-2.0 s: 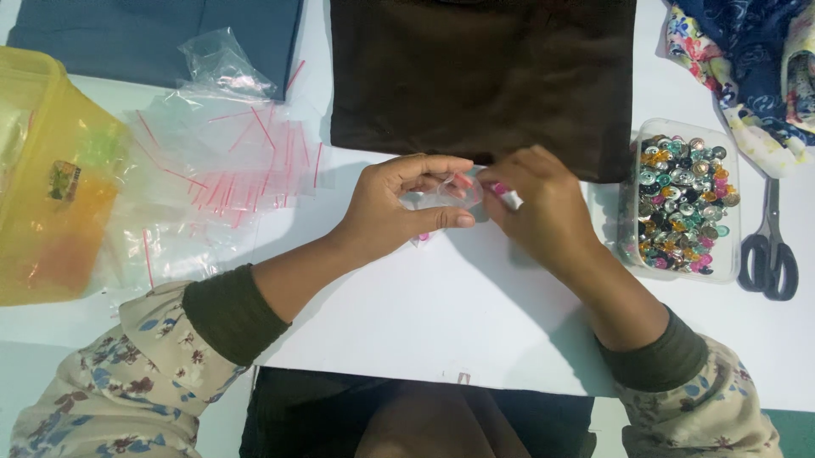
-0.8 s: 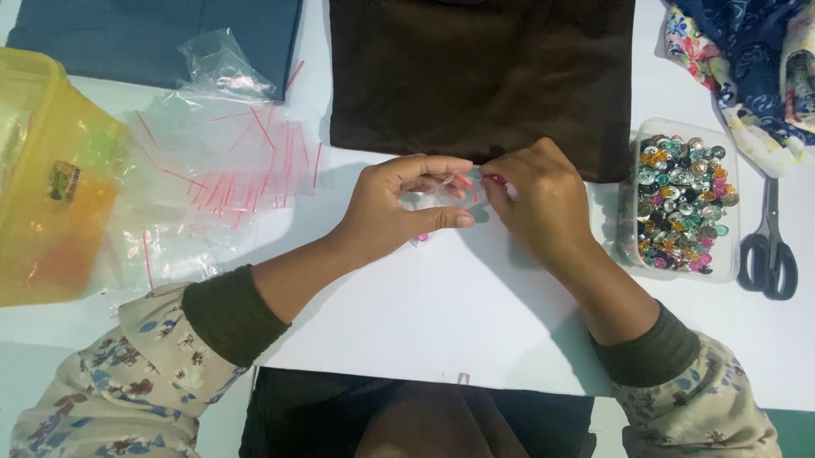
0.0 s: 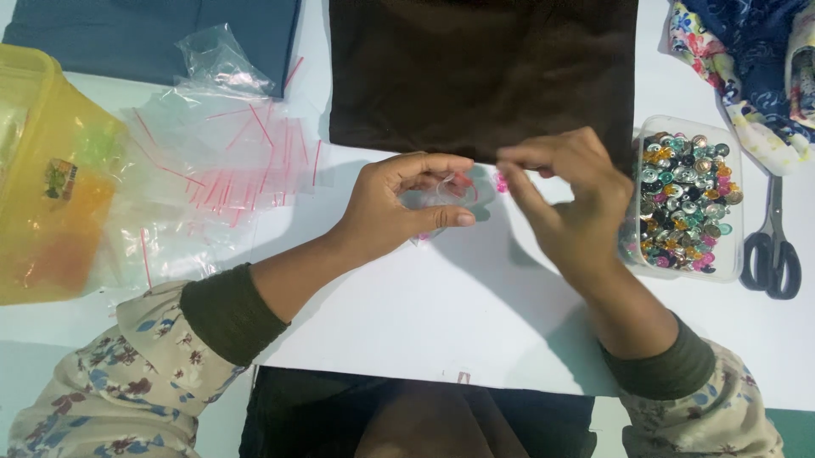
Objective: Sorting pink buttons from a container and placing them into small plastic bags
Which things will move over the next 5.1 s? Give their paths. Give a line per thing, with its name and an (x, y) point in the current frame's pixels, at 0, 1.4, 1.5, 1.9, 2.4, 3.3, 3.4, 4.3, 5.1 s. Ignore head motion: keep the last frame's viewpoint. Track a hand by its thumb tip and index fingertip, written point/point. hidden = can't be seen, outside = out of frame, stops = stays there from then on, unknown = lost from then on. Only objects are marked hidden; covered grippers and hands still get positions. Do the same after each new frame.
small clear zip bag: (441, 202) (442, 203) (442, 203) (443, 202) (444, 203) (450, 214) (445, 223) (159, 288) (12, 252)
pink button: (502, 187) (507, 187) (507, 187) (496, 166) hidden hidden hidden hidden hidden
left hand: (474, 224)/(469, 166) (475, 228)/(470, 169) (475, 227)/(471, 167) (477, 228)/(473, 167) (472, 213)/(466, 145) (464, 190)/(477, 160) (455, 182)/(461, 190) (108, 278)/(75, 271) outside
right hand: (497, 160)/(500, 156) (507, 176)/(510, 165) (509, 192)/(511, 177) (493, 170)/(495, 158) (483, 195)/(467, 171) (459, 190)/(470, 164) (453, 198)/(461, 166) (193, 293)/(197, 278) (7, 213)/(12, 240)

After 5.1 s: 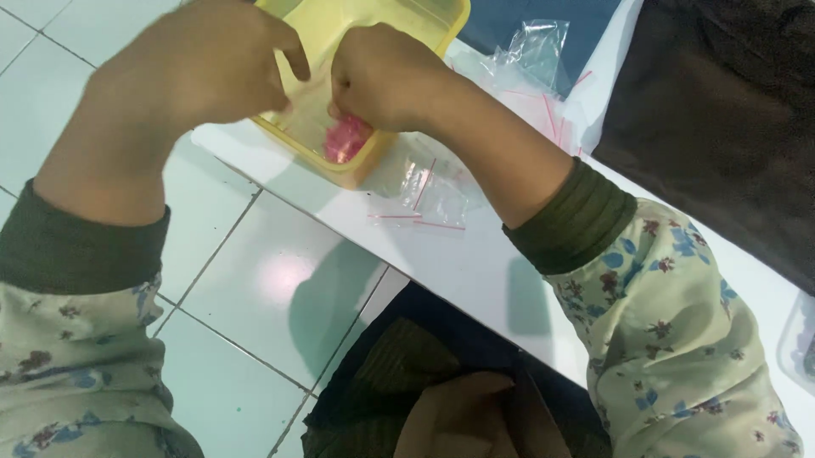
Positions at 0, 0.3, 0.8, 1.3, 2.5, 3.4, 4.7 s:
left hand: (272, 105)/(297, 88) (286, 111)/(302, 121) (305, 126)/(305, 111) (558, 167)/(554, 157) outside outside outside
right hand: (362, 99)/(354, 122) (369, 123)/(330, 104) (359, 110)/(355, 121) (613, 104)/(605, 109) outside outside outside

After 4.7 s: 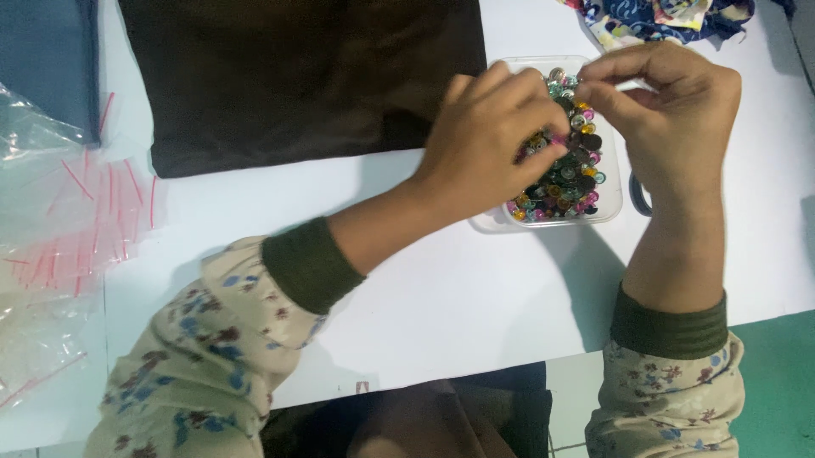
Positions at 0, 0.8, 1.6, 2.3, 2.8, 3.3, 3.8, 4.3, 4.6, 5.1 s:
left hand: (561, 150)/(557, 137) (332, 178)/(331, 171) (420, 200)/(427, 190) (522, 189)/(524, 185) (551, 149)/(551, 145) (534, 161)/(552, 163) (535, 192)/(534, 199) (536, 189)/(532, 200) (537, 190)/(531, 199) (435, 163)/(425, 166)
right hand: (575, 84)/(589, 74) (356, 174)/(340, 155) (484, 142)/(474, 123) (567, 194)/(555, 157) (571, 137)/(564, 108) (583, 130)/(557, 98) (590, 192)/(575, 181) (584, 207)/(572, 202) (582, 207)/(567, 194) (489, 135)/(473, 156)

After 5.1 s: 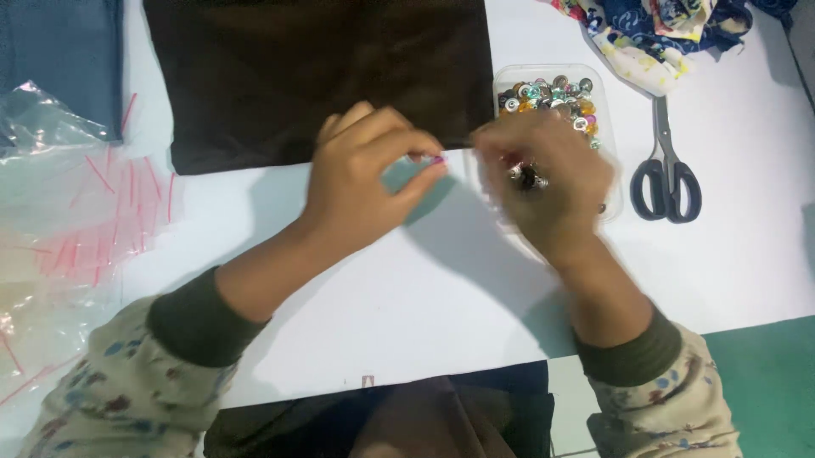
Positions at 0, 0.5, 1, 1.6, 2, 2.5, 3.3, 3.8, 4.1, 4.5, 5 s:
pink button: (437, 159) (352, 188) stops
pink button: hidden hidden hidden hidden hidden hidden hidden hidden hidden (366, 184) (351, 199)
pink button: hidden hidden hidden hidden hidden hidden hidden hidden (529, 131) (398, 197) (369, 198)
left hand: (443, 160)/(433, 163) (352, 193)/(355, 186) (349, 193)/(349, 181) (458, 233)/(455, 233) (527, 201)/(513, 207) (526, 201)/(509, 188) (529, 206)/(505, 193) (528, 190)/(510, 199) (502, 144)/(504, 148) (365, 184)/(366, 182) (346, 203)/(348, 194)
right hand: (494, 134)/(479, 153) (387, 187)/(372, 177) (377, 188)/(364, 179) (493, 127)/(481, 116) (547, 159)/(532, 153) (550, 167)/(536, 153) (547, 170)/(538, 150) (545, 164)/(538, 152) (529, 133)/(529, 123) (404, 202)/(393, 192) (385, 198)/(381, 194)

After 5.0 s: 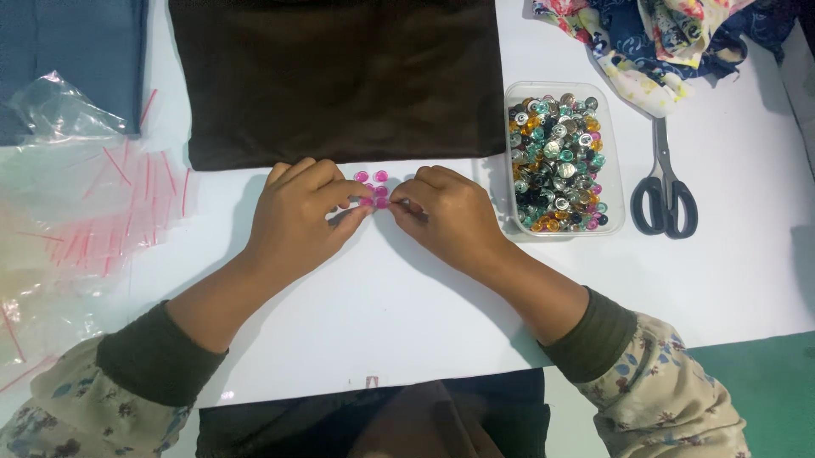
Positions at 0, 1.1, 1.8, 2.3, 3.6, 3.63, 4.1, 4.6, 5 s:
pink button: hidden hidden hidden hidden (562, 176) (561, 176) (393, 180) (366, 224) (366, 218)
pink button: hidden hidden hidden hidden hidden hidden (440, 213) (385, 224) (379, 216)
left hand: (361, 206)/(364, 197) (524, 228)/(532, 235) (543, 194)/(564, 201) (547, 181)/(560, 184) (564, 172)/(559, 176) (562, 173)/(555, 175) (396, 184)/(390, 184) (357, 231)/(359, 225) (354, 228)/(352, 218)
right hand: (399, 203)/(396, 199) (605, 196)/(602, 196) (582, 215)/(585, 218) (593, 185)/(576, 164) (576, 202)/(586, 200) (576, 199)/(582, 197) (441, 216)/(440, 206) (387, 227)/(376, 217) (386, 220)/(376, 210)

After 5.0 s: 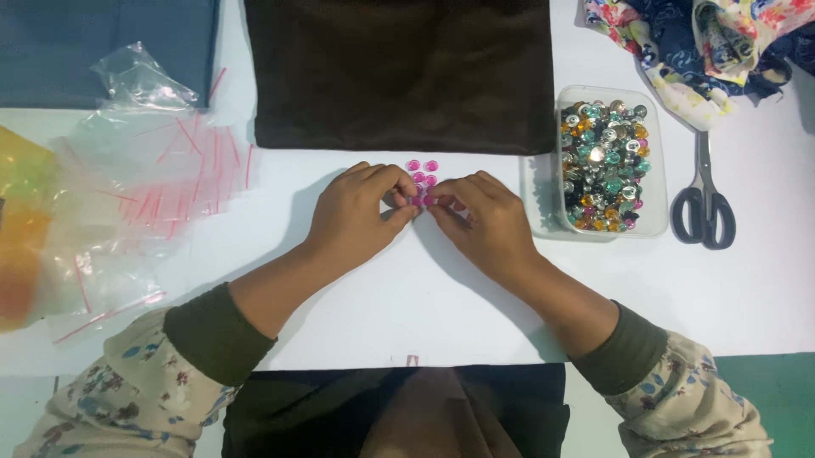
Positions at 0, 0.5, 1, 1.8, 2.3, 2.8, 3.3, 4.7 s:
small clear zip bag: hidden hidden (158, 167) (172, 154) (311, 177) (320, 162) (328, 183) (333, 180)
left hand: (408, 210)/(409, 200) (264, 169)/(257, 151) (166, 187)/(163, 147) (150, 127)/(145, 119) (301, 149)/(296, 140) (340, 148)/(313, 158) (345, 174)/(320, 180) (350, 186)/(343, 139)
right hand: (439, 204)/(433, 194) (289, 257)/(280, 260) (206, 178)/(153, 143) (211, 131)/(213, 128) (302, 135)/(300, 110) (326, 129)/(323, 118) (326, 188)/(335, 176) (410, 163)/(412, 158)

